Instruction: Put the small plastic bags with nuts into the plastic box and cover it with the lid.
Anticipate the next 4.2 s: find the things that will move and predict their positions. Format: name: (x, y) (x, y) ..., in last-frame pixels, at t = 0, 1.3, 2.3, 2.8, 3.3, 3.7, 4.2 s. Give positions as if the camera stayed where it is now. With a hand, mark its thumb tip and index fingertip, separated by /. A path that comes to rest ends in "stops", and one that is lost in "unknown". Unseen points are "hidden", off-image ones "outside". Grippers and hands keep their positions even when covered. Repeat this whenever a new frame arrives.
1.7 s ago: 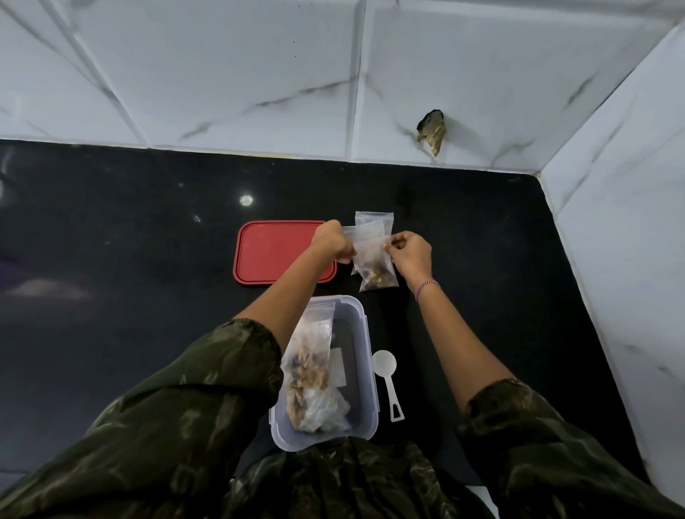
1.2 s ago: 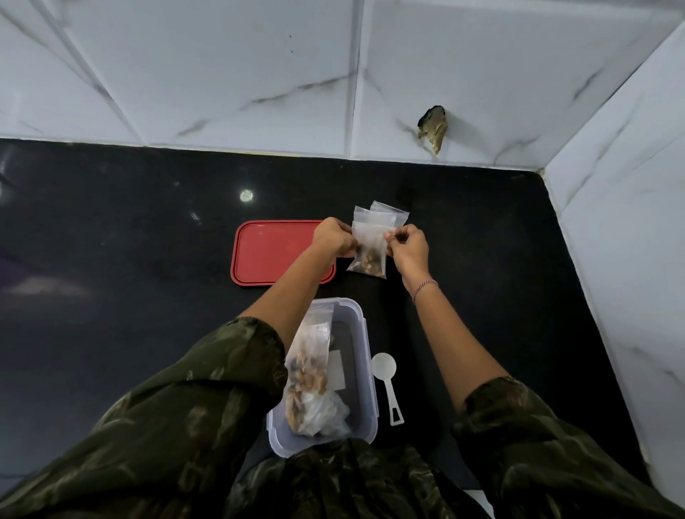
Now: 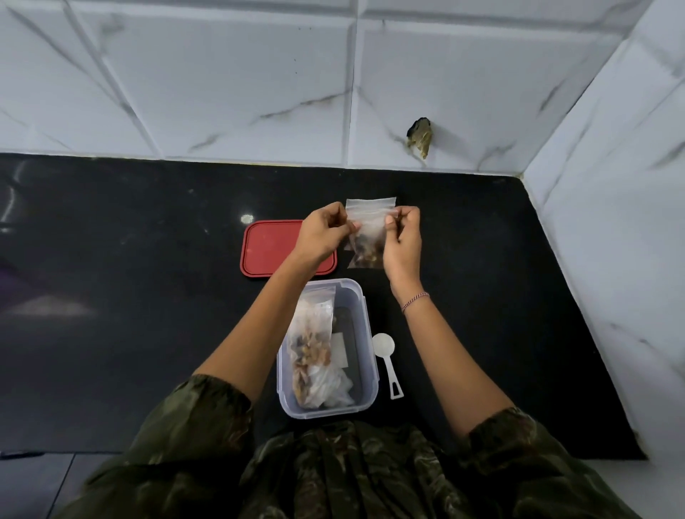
small plastic bag of nuts: (368, 235) (317, 315) (316, 312) (315, 313) (318, 335) stops
left hand: (357, 227)/(347, 230) (306, 311)/(303, 298) (319, 345)/(315, 297) (318, 340)/(314, 296) (320, 257)/(317, 245) (349, 223)/(341, 205) (361, 229)/(360, 220)
right hand: (390, 217)/(391, 214) (331, 304)/(324, 300) (318, 339)/(315, 297) (319, 341)/(317, 299) (336, 270)/(330, 245) (362, 231)/(358, 220) (388, 229)/(394, 223)

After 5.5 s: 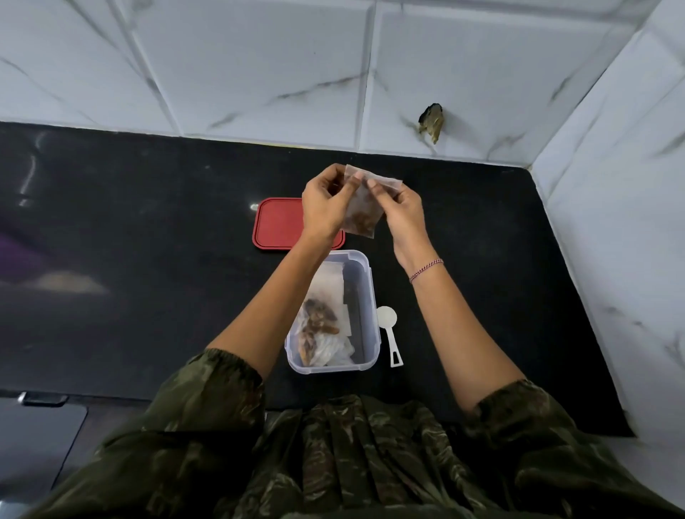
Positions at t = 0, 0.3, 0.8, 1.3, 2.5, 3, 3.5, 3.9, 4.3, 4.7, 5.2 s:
small plastic bag of nuts: (366, 203) (348, 221) (322, 259) (324, 294) (323, 285) (315, 270) stops
red plastic lid: (289, 224) (289, 224) (289, 224) (289, 224) (289, 224) (289, 224) (289, 224) (300, 220) (300, 199) (302, 185) (312, 225)
left hand: (360, 175)/(360, 181) (332, 196)/(333, 209) (286, 231)/(297, 251) (303, 264)/(295, 280) (314, 310)/(312, 270) (304, 282)/(308, 263) (256, 234)/(252, 231) (257, 238)/(260, 241) (254, 225)/(254, 217) (252, 189)/(268, 199) (272, 216)/(266, 211)
right hand: (368, 183)/(365, 184) (354, 202)/(346, 205) (343, 236)/(322, 251) (333, 269)/(334, 279) (321, 306)/(323, 268) (309, 286)/(313, 251) (352, 219)/(357, 219) (339, 236)/(346, 237) (341, 207)/(348, 197) (341, 192)/(336, 172) (351, 240)/(364, 222)

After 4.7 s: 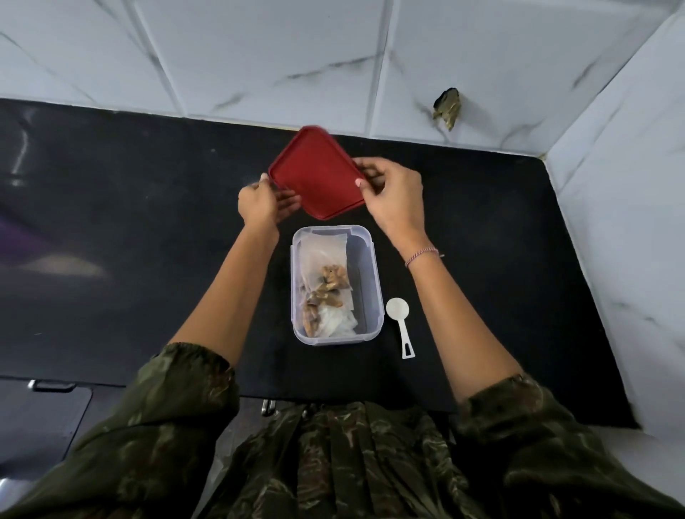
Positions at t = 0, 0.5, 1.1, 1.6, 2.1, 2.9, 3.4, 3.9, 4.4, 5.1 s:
red plastic lid: (318, 173) (329, 215) (332, 266) (337, 292) (337, 276) (340, 279) (338, 279) (337, 277) (339, 276) (340, 271)
clear plastic box: (336, 285) (336, 285) (336, 285) (336, 285) (336, 285) (336, 285) (336, 285) (336, 285) (336, 285) (338, 326)
left hand: (264, 176)/(281, 187) (286, 205)/(279, 199) (296, 259)/(278, 245) (300, 290)/(282, 269) (295, 271)/(284, 251) (299, 278)/(287, 259) (299, 273)/(290, 260) (295, 272)/(289, 260) (299, 212)/(298, 234) (301, 229)/(290, 243)
right hand: (359, 181)/(353, 160) (370, 233)/(382, 213) (374, 290)/(383, 266) (378, 320)/(388, 294) (375, 296)/(382, 280) (379, 299)/(387, 274) (381, 294)/(386, 269) (373, 272)/(380, 253) (357, 210)/(357, 229) (369, 209)/(371, 228)

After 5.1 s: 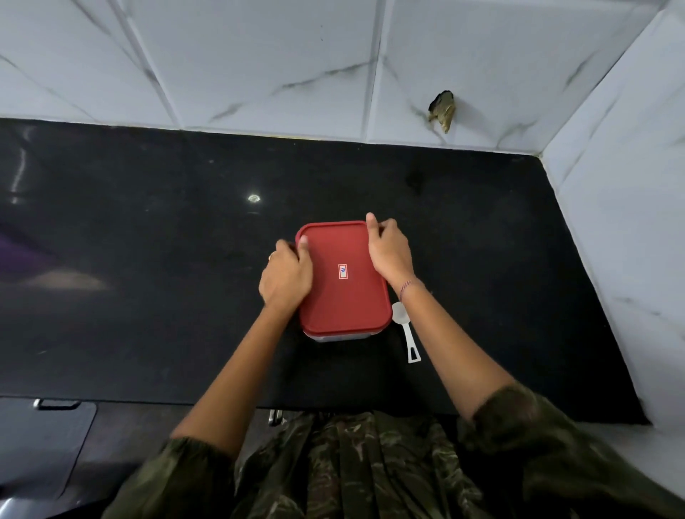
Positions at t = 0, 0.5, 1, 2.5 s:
red plastic lid: (342, 277) (343, 278) (350, 250) (347, 242)
clear plastic box: (342, 333) (344, 336) (348, 304) (347, 296)
white plastic measuring spoon: (407, 329) (407, 329) (407, 329) (424, 276)
left hand: (302, 237)/(291, 251) (304, 264)/(300, 280) (314, 234)/(310, 250) (408, 309)/(411, 299)
right hand: (369, 214)/(372, 233) (378, 267)/(376, 289) (387, 240)/(377, 267) (410, 281)/(408, 286)

